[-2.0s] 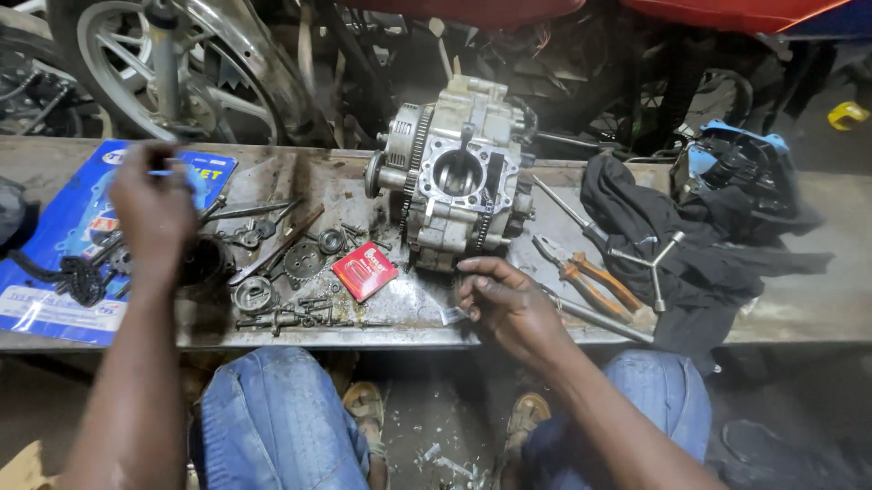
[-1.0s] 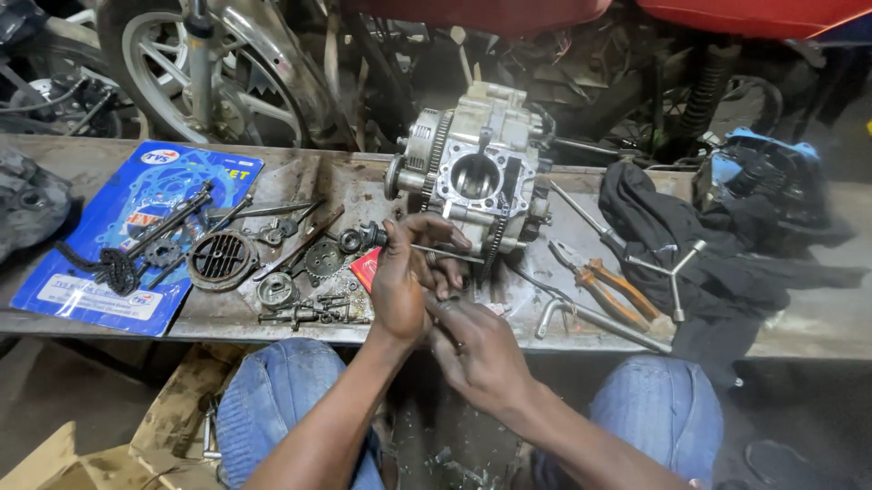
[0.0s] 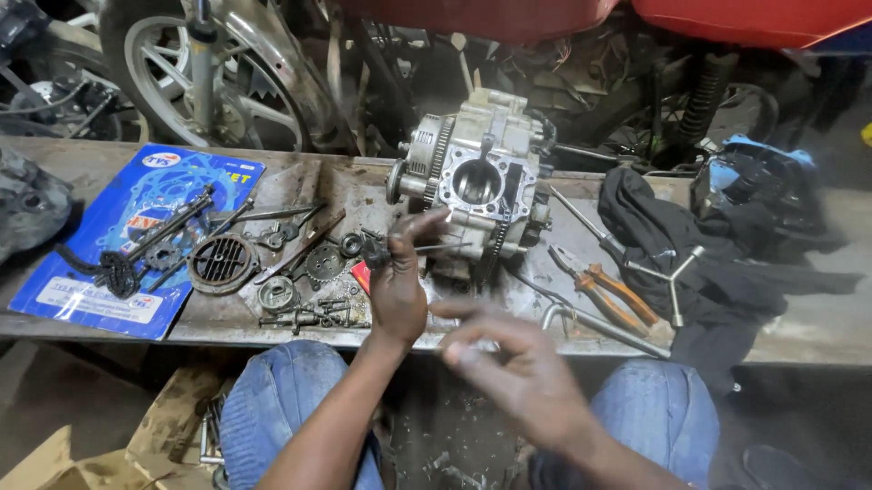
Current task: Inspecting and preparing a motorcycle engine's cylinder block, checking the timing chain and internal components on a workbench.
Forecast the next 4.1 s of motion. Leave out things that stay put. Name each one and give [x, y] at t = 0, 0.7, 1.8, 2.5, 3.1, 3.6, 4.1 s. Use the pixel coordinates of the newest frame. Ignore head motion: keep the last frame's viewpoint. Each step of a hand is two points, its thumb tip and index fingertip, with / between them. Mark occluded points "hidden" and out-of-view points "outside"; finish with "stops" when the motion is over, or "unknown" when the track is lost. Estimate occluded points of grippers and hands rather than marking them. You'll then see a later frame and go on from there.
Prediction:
black-handled screwdriver: [392, 250] [514, 144] [471, 135] [513, 123] [474, 138] [440, 137] [458, 141]
left hand: [396, 239]/[446, 214] [451, 242]/[439, 223] [415, 203]/[430, 209] [408, 201]/[418, 210] [417, 204]/[402, 215] [452, 192]/[439, 174] [450, 171]/[450, 170]
right hand: [449, 352]/[440, 356] [504, 146]/[511, 135] [466, 145]/[459, 120] [503, 118]/[510, 89] [457, 142]/[463, 119] [431, 138]/[446, 115] [448, 153]/[431, 107]

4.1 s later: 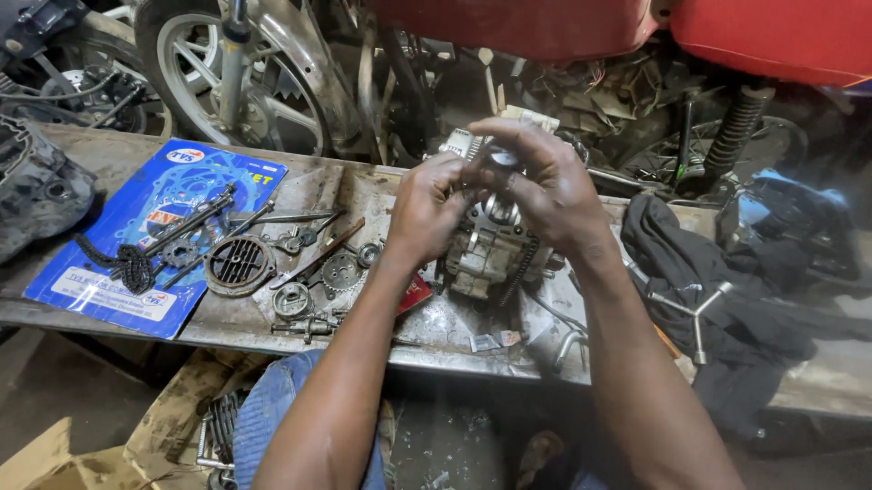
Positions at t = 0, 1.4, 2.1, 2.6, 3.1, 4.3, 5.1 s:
black-handled screwdriver: [497, 163] [497, 169] [580, 149] [579, 156] [595, 129] [491, 177] [523, 163]
left hand: [482, 190]/[482, 190] [475, 192]/[483, 198] [438, 145]/[447, 140] [479, 175]/[475, 188] [455, 177]/[461, 192] [424, 162]/[413, 168] [425, 161]/[414, 167]
right hand: [485, 175]/[473, 127] [475, 176]/[500, 151] [566, 122]/[601, 124] [554, 136]/[572, 122] [574, 139]/[574, 135] [483, 179]/[484, 196] [501, 177]/[504, 173]

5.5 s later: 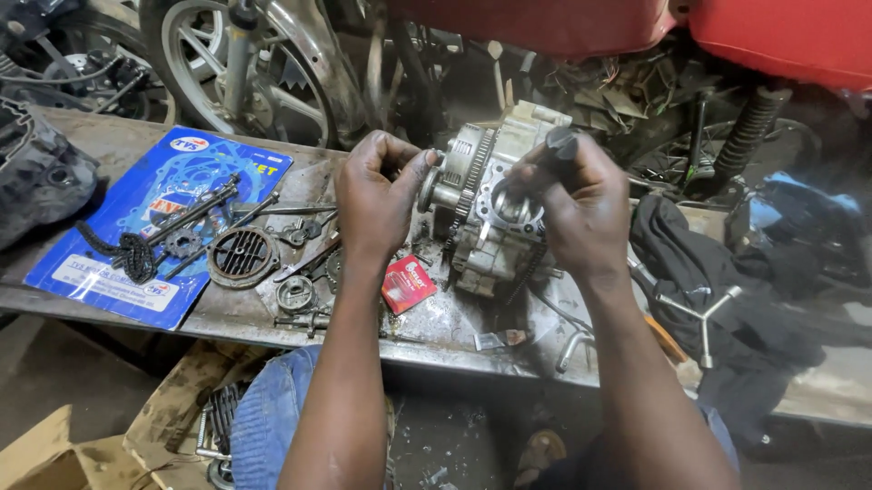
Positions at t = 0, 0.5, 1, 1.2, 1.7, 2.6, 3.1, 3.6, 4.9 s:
black-handled screwdriver: [548, 155] [525, 163] [496, 177] [505, 162] [601, 135] [540, 158] [518, 164] [506, 161] [532, 160]
left hand: [431, 154]/[420, 159] [433, 155]/[421, 161] [435, 155]/[424, 162] [433, 154]/[422, 158] [433, 153]/[419, 164] [441, 159]/[429, 157] [439, 155]/[423, 161] [439, 156]/[425, 160] [422, 133]/[432, 172]
right hand: [516, 165]/[519, 167] [498, 173]/[501, 174] [491, 184]/[492, 195] [489, 172]/[497, 184] [563, 142]/[575, 142] [504, 173]/[510, 169] [493, 180]/[498, 175] [494, 175]/[497, 187] [501, 180]/[504, 171]

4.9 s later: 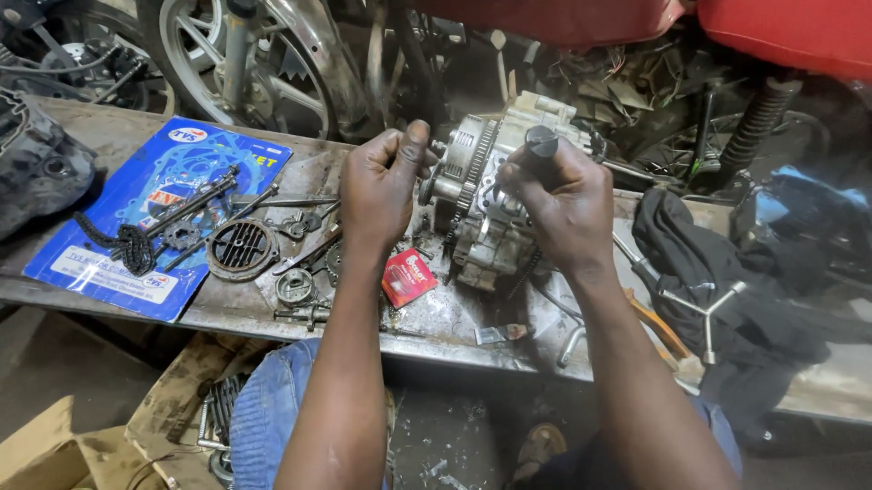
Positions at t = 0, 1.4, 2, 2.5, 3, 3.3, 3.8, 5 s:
black-handled screwdriver: [535, 152] [545, 152] [526, 158] [496, 167] [517, 158] [514, 156] [510, 154] [511, 163]
left hand: [423, 124]/[433, 164] [432, 163]/[417, 185] [450, 159]/[432, 196] [451, 159]/[433, 195] [452, 162]/[433, 194] [457, 163]/[442, 190] [477, 192]/[482, 180] [484, 189]/[489, 186]
right hand: [503, 173]/[506, 163] [511, 164]/[519, 161] [499, 168]/[505, 166] [489, 175]/[504, 191] [487, 172]/[496, 174] [490, 170]/[490, 176] [476, 173]/[503, 182] [488, 174]/[497, 141]

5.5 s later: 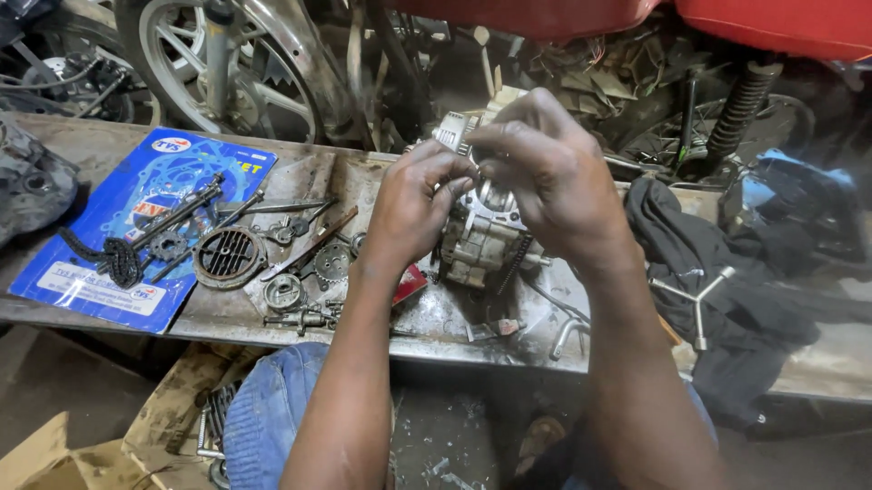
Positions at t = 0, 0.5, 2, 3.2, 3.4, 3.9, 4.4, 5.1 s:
black-handled screwdriver: [493, 166] hidden [470, 161] [530, 117] [508, 169] hidden hidden hidden
left hand: [468, 184]/[475, 180] [471, 187]/[477, 177] [459, 189]/[481, 170] [449, 162]/[452, 161] [406, 142]/[409, 135] [409, 145]/[417, 138] stops
right hand: [487, 159]/[469, 135] [474, 170]/[452, 148] [453, 181]/[472, 148] [513, 139]/[537, 76] [515, 181]/[497, 153] [513, 219]/[463, 165] [500, 206]/[454, 165] [513, 205]/[464, 154]

